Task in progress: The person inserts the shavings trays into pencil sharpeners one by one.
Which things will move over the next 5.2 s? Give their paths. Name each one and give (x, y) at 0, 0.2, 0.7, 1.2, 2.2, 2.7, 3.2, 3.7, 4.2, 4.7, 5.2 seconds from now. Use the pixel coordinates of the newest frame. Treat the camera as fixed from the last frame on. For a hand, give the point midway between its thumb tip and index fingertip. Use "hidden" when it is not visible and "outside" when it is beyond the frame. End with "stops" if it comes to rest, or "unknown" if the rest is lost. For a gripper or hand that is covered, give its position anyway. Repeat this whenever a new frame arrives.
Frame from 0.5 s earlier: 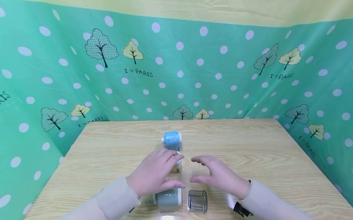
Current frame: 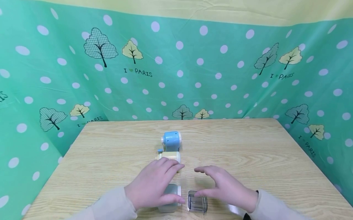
clear shavings tray: (197, 202) (197, 202) (197, 202) (197, 202) (198, 201) (198, 201) (198, 201) (195, 201) (191, 202) (189, 201) (187, 201)
left hand: (182, 184) (182, 188) (180, 193) (177, 197) (178, 197) (179, 201) stops
right hand: (193, 183) (194, 189) (197, 197) (197, 203) (197, 205) (198, 205) (198, 205) (195, 205) (191, 206) (189, 205) (187, 205)

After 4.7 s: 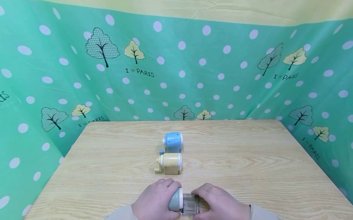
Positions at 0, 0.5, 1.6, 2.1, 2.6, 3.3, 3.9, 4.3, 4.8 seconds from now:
right hand: (191, 207) (189, 207) (186, 206) (186, 206) (184, 205) (183, 205) (184, 205) (183, 204) (180, 205)

